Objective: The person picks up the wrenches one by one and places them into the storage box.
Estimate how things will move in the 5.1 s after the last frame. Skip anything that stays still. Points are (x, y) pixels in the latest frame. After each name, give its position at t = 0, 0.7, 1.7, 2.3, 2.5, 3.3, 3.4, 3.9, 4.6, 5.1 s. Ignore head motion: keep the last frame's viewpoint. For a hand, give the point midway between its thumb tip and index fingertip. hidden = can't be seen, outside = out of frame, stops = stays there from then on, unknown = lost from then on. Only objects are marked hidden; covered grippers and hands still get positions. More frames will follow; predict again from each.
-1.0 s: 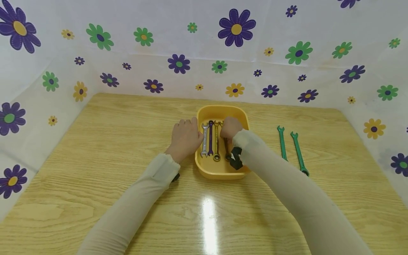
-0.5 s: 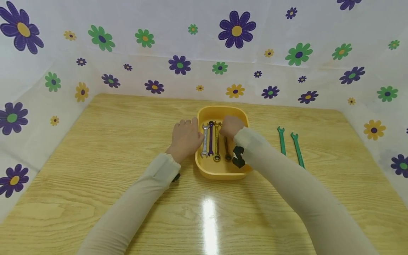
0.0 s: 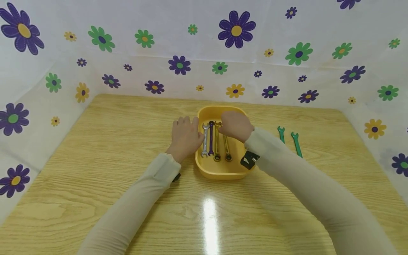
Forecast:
right hand: (217, 130) (233, 122) (272, 129) (283, 136) (284, 137) (285, 140) (285, 141) (286, 142) (286, 150) (285, 153)

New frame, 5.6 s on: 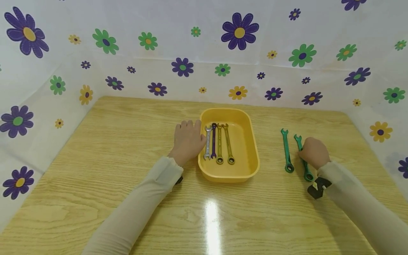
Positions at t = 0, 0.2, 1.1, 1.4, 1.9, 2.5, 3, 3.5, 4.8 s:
green ratchet wrench: (303, 158) (303, 158) (305, 158) (306, 153) (306, 143) (299, 131) (283, 124) (266, 121) (246, 126)
right hand: (291, 153) (291, 153) (291, 155) (293, 151) (292, 140) (284, 127) (269, 120) (254, 117) (236, 125)

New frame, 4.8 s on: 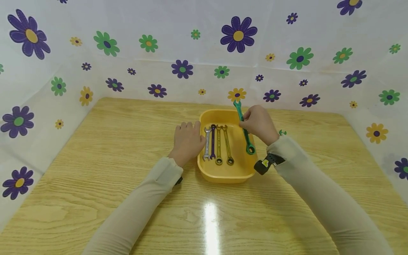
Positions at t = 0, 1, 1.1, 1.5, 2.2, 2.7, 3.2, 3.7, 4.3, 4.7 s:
green ratchet wrench: (244, 127) (236, 135) (236, 136) (235, 137) (235, 141) (234, 143) (234, 145) stops
right hand: (234, 126) (228, 132) (228, 132) (226, 132) (225, 134) (225, 135) (225, 136) (223, 138) (225, 137) (227, 134)

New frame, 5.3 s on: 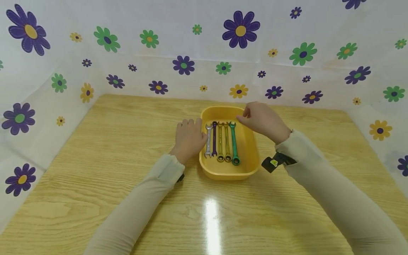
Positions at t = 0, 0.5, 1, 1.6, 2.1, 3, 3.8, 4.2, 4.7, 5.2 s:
green ratchet wrench: (286, 147) (286, 147) (286, 147) (286, 147) (286, 147) (290, 155) stops
right hand: (233, 120) (251, 117) (267, 115) (277, 119) (279, 124) (278, 129) (276, 132) (276, 134) (276, 139) (275, 140)

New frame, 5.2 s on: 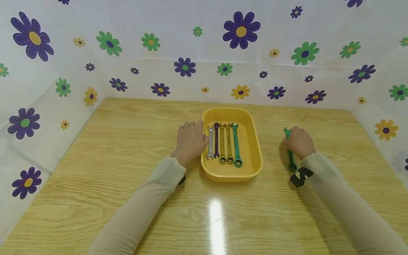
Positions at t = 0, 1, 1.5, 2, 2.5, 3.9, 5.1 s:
green ratchet wrench: (290, 150) (291, 150) (291, 150) (290, 150) (290, 150) (284, 137) (261, 124)
right hand: (277, 140) (277, 146) (280, 142) (280, 143) (280, 144) (272, 137) (252, 123)

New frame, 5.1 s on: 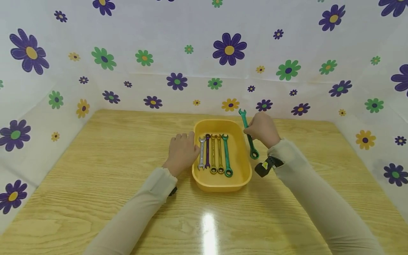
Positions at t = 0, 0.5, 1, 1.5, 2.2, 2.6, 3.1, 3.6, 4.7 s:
green ratchet wrench: (249, 134) (242, 137) (238, 140) (235, 143) (233, 146) (232, 151) (232, 154) (232, 156) hidden
right hand: (241, 133) (236, 136) (231, 138) (228, 140) (223, 139) (219, 139) (219, 141) (219, 142) (218, 145)

